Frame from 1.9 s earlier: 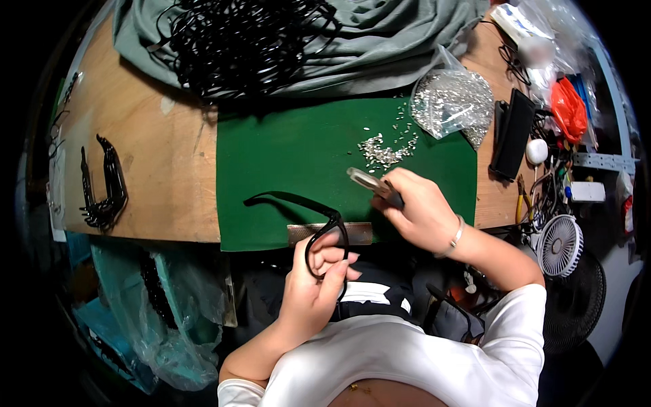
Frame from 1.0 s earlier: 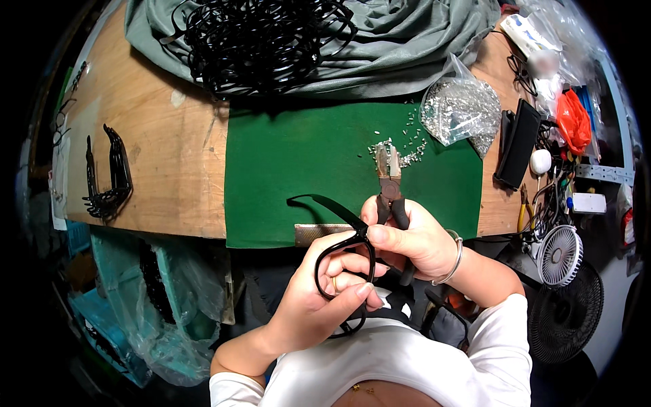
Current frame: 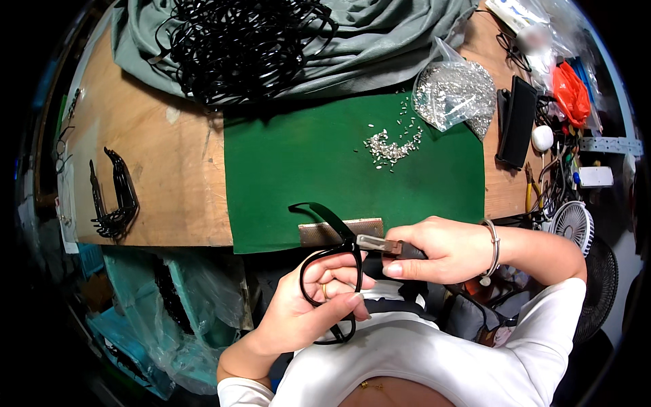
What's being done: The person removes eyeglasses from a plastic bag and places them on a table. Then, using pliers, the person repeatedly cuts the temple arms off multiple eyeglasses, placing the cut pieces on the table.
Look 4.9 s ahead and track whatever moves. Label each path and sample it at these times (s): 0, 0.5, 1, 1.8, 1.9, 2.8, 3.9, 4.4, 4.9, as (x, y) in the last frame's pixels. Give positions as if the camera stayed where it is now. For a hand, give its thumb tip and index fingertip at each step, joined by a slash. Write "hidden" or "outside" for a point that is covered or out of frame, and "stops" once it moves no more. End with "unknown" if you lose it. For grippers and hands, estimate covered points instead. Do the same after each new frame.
metal pliers with dark handles: (395, 247) (384, 247) (395, 190) (389, 194) (391, 206) (382, 168) (410, 239) (389, 252) (402, 191)
black eyeglass frame: (335, 264) (340, 266) (249, 239) (183, 194) stops
black eyeglass frame: hidden hidden hidden (300, 45) (301, 85) (298, 185) (298, 178) (315, 181) (296, 215)
left hand: (352, 299)/(356, 254) (356, 295)/(358, 253) (276, 268)/(265, 228) (266, 39)/(261, 52) (243, 53)/(257, 73) (356, 261)/(282, 189) (366, 269)/(288, 173) (362, 265)/(300, 178) (341, 272)/(292, 216)
right hand: (388, 272)/(391, 257) (379, 268)/(394, 245) (384, 210)/(391, 198) (402, 201)/(397, 172) (404, 210)/(396, 177) (391, 177)/(395, 166) (400, 267)/(393, 252) (379, 277)/(393, 254) (406, 205)/(407, 192)

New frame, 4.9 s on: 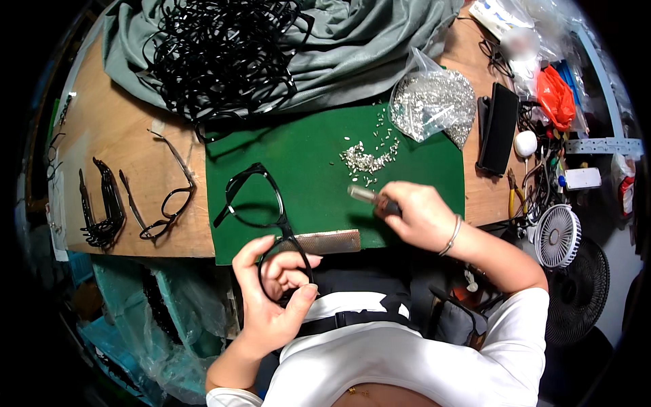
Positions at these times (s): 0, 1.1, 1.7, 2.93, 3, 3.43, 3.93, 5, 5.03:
metal pliers with dark handles: (380, 202) (368, 192) (381, 199) (377, 239) (370, 224) (370, 214) (362, 212) (369, 189) (371, 189)
black eyeglass frame: (273, 228) (331, 245) (335, 253) (320, 270) (319, 265) (182, 187) (170, 216) stops
left hand: (317, 283)/(269, 229) (352, 275)/(338, 228) (356, 289)/(340, 234) (338, 299)/(338, 253) (335, 296)/(336, 251) (192, 203)/(184, 181) (221, 140)/(208, 123) (329, 283)/(248, 200) (330, 280)/(251, 198)
right hand: (385, 216)/(386, 203) (346, 216)/(346, 225) (348, 231)/(352, 229) (370, 263)/(379, 246) (365, 248)/(372, 232) (362, 229)/(369, 216) (369, 224)/(368, 207) (387, 196)/(384, 185) (389, 196)/(386, 186)

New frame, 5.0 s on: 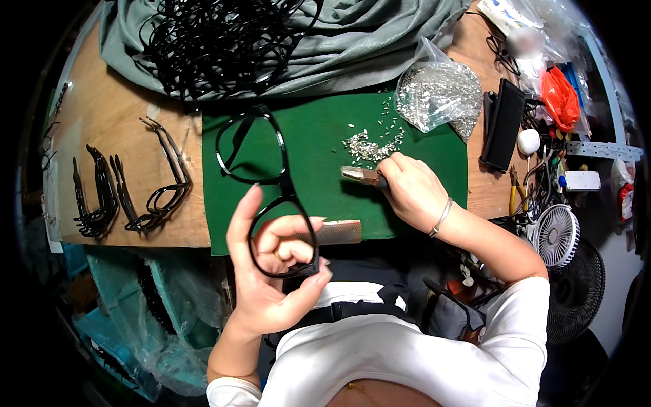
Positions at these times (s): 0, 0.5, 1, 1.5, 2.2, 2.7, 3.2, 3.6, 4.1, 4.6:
metal pliers with dark handles: (372, 178) (391, 206) (373, 190) (378, 255) (387, 214) (400, 179) (390, 164) (376, 205) (377, 188) (375, 253)
black eyeglass frame: (273, 188) (279, 178) (295, 168) (295, 175) (290, 177) (283, 211) (319, 228) (331, 234) (335, 245) (319, 266)
left hand: (331, 273)/(249, 185) (351, 243)/(275, 190) (354, 241)/(278, 174) (340, 271)/(268, 175) (339, 255)/(283, 174) (322, 265)/(284, 215) (334, 255)/(335, 247) (355, 262)/(336, 221) (354, 283)/(344, 230) (337, 303)/(342, 263)
right hand: (390, 186)/(388, 175) (366, 229)/(367, 224) (351, 227)/(351, 227) (372, 283)/(377, 270) (383, 241)/(378, 210) (405, 196)/(407, 181) (397, 183)/(402, 173) (357, 219)/(364, 208) (357, 229)/(353, 226) (372, 279)/(378, 266)

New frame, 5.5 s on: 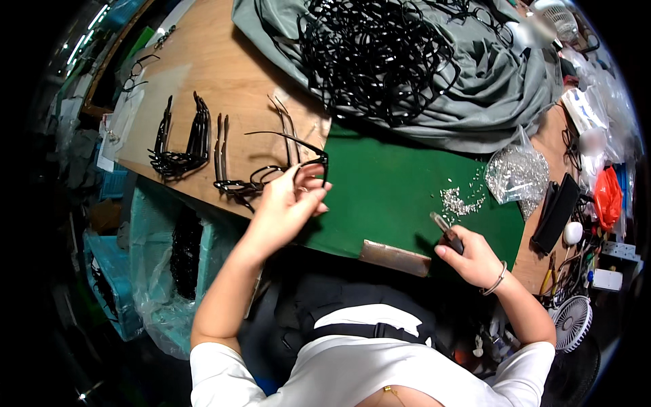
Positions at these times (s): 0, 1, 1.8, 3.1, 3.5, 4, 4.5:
metal pliers with dark handles: (450, 234) (443, 236) (442, 222) (457, 247) (440, 297) (448, 270) (451, 234)
black eyeglass frame: (302, 169) (270, 185) stops
black eyeglass frame: hidden (416, 105) (362, 213) (424, 214) (415, 214) (411, 211) (394, 247)
left hand: (317, 191)/(318, 174) (419, 99)/(409, 96) (367, 283)/(315, 198) (431, 290)/(402, 207) (419, 294)/(399, 209) (418, 285)/(396, 206) (397, 304)/(383, 240)
right hand: (438, 252)/(448, 247) (450, 248)/(454, 226) (447, 236)/(452, 226) (437, 277)/(432, 275) (433, 316)/(431, 303) (439, 291)/(439, 273) (453, 250)/(456, 238)

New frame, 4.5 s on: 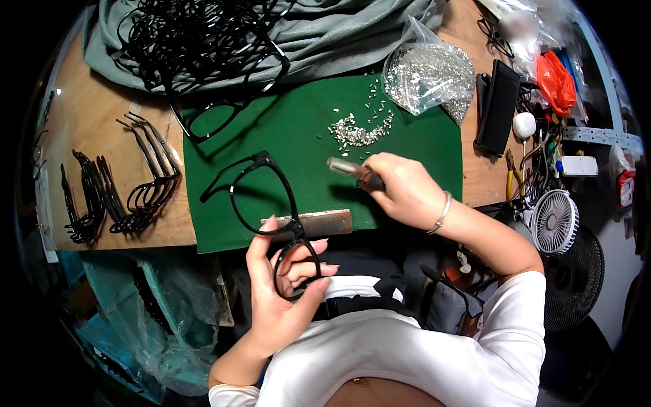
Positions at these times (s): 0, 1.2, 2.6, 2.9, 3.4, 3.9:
metal pliers with dark handles: (363, 174) (353, 172) (350, 204) (354, 196) (366, 193) (362, 174)
black eyeglass frame: (281, 227) (311, 219) (288, 249) (169, 199) (162, 207) (156, 216)
black eyeglass frame: (238, 103) (238, 103) (238, 103) (238, 103) (238, 103) (256, 173)
left hand: (321, 286)/(268, 222) (340, 253)/(314, 210) (304, 286)/(297, 240) (194, 209)/(191, 184) (189, 161)/(167, 131) (219, 243)/(207, 219)
right hand: (374, 192)/(372, 177) (325, 202)/(330, 206) (349, 229)/(358, 210) (350, 216)/(359, 202) (376, 206)/(368, 178) (377, 191)/(377, 176)

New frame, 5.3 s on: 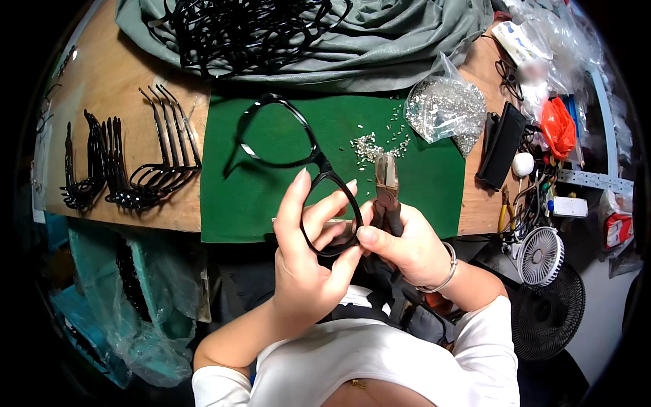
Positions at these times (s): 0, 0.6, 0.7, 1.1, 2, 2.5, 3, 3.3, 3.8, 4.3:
metal pliers with dark handles: (388, 197) (382, 274) (375, 273) (372, 256) (366, 181) (392, 206) (404, 190) (402, 183) (391, 181) (388, 187)
black eyeglass frame: (311, 170) (308, 178) (310, 178) (313, 174) (308, 224) (339, 232) (345, 223) (345, 222) (344, 237) (334, 250)
left hand: (360, 246)/(302, 174) (349, 284)/(290, 174) (348, 283)/(292, 175) (346, 271)/(296, 174) (323, 270)/(321, 267) (352, 270)/(340, 223) (357, 263)/(343, 216) (360, 261)/(347, 213) (361, 283)/(352, 226) (347, 295)/(346, 231)
right hand: (363, 231)/(359, 234) (376, 305)/(375, 288) (371, 304)/(379, 287) (370, 288)/(376, 264) (376, 196)/(381, 186) (359, 223)/(362, 220) (365, 212)/(367, 213) (363, 207)/(366, 209) (364, 219)/(364, 215) (366, 227)/(363, 229)

